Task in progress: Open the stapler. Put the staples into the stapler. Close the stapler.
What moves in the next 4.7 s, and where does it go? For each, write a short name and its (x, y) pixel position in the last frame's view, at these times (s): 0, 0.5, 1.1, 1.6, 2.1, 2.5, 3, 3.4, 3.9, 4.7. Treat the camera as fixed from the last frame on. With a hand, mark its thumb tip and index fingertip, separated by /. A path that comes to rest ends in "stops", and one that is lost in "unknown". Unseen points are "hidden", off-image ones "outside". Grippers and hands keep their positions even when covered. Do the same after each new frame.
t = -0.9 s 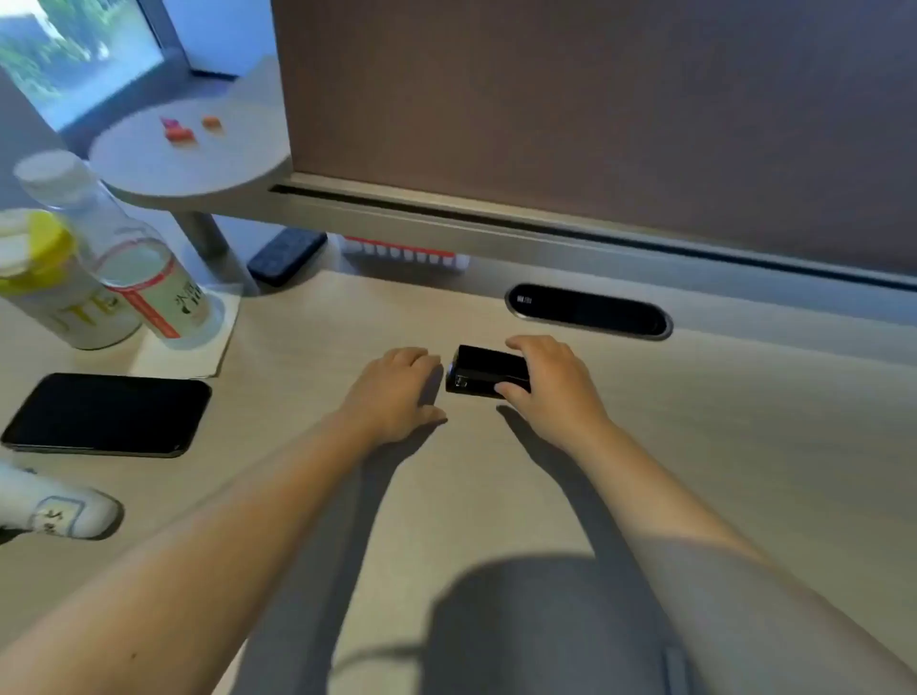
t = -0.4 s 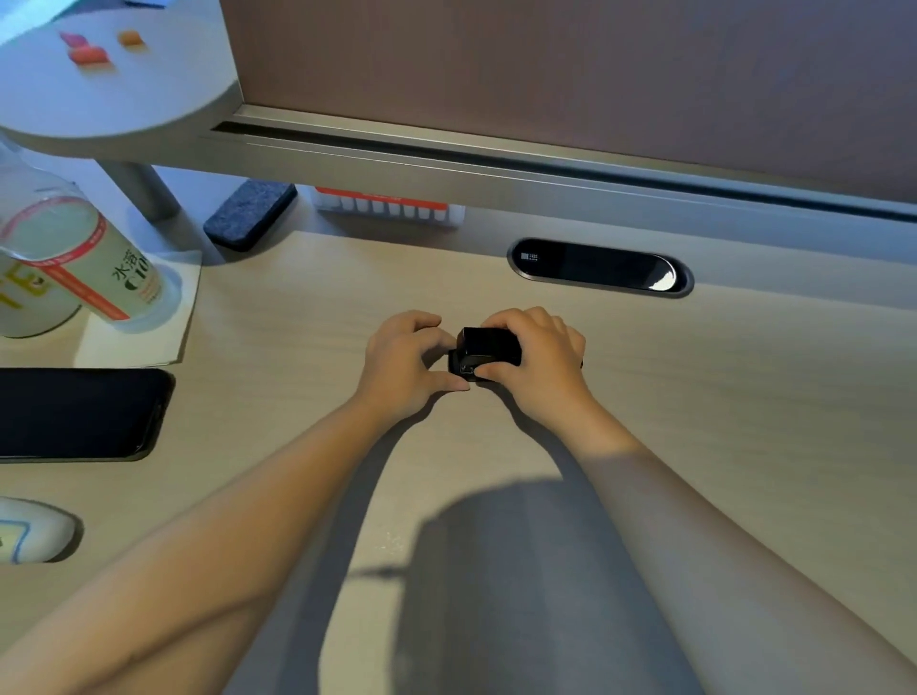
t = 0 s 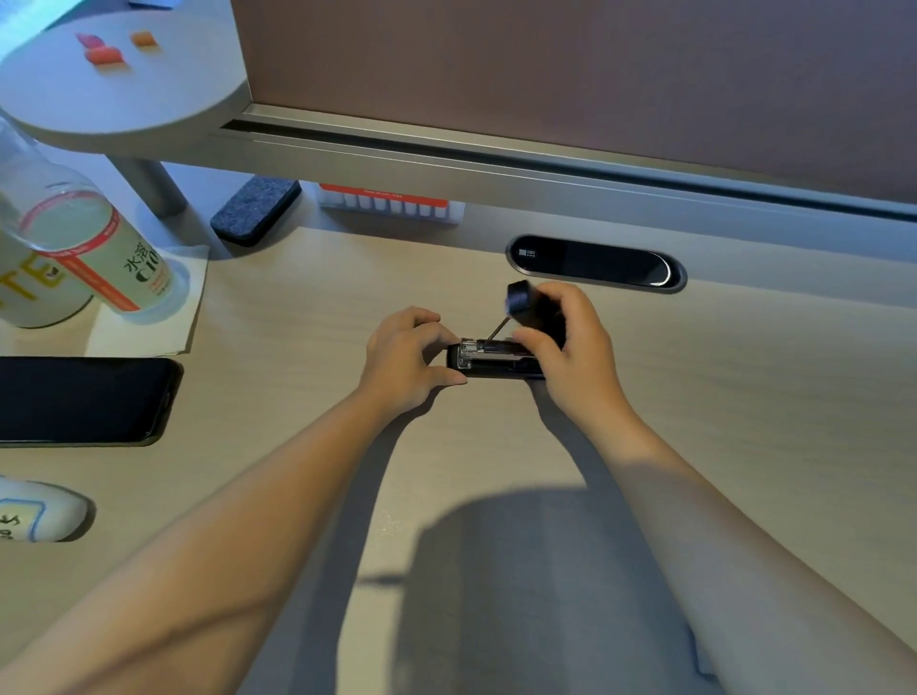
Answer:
black stapler: (509, 353) (561, 368) (594, 444) (610, 535) (617, 641) outside outside outside (600, 676) (589, 684)
silver strip of staples: (701, 655) (701, 655) (701, 655) (705, 648) outside outside outside outside (510, 637) (478, 618)
left hand: (462, 375)/(456, 344) (462, 395)/(454, 361) (493, 472)/(473, 434) (511, 546)/(490, 498) (502, 634)/(488, 576) (498, 687)/(492, 627) (498, 680)/(494, 619) (498, 680)/(490, 620) (478, 656)/(470, 593) (454, 638)/(447, 579)
right hand: (515, 325)/(520, 290) (656, 340)/(649, 329) (631, 535)/(661, 524) (687, 633)/(704, 623) outside/(614, 679) outside/(548, 658) (551, 693)/(543, 649) outside/(565, 669) outside/(578, 637) (671, 691)/(772, 633)

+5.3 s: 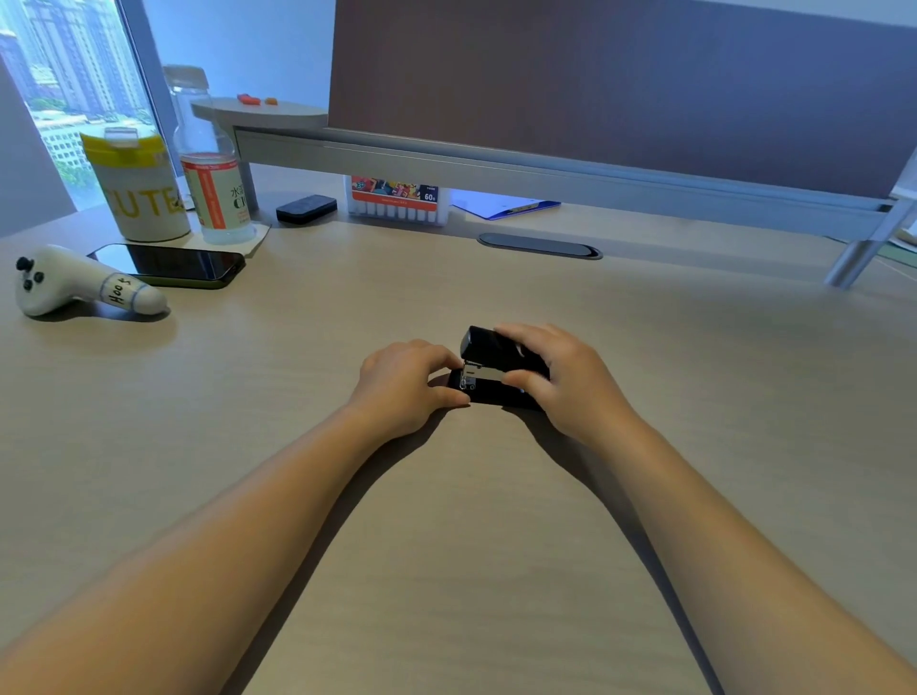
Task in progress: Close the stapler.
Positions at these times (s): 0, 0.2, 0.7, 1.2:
left hand: (468, 386)/(463, 358) (482, 389)/(459, 313) (488, 335)/(457, 329) (478, 382)/(456, 348)
right hand: (503, 361)/(490, 312) (514, 377)/(524, 322) (541, 389)/(551, 352) (553, 401)/(570, 370)

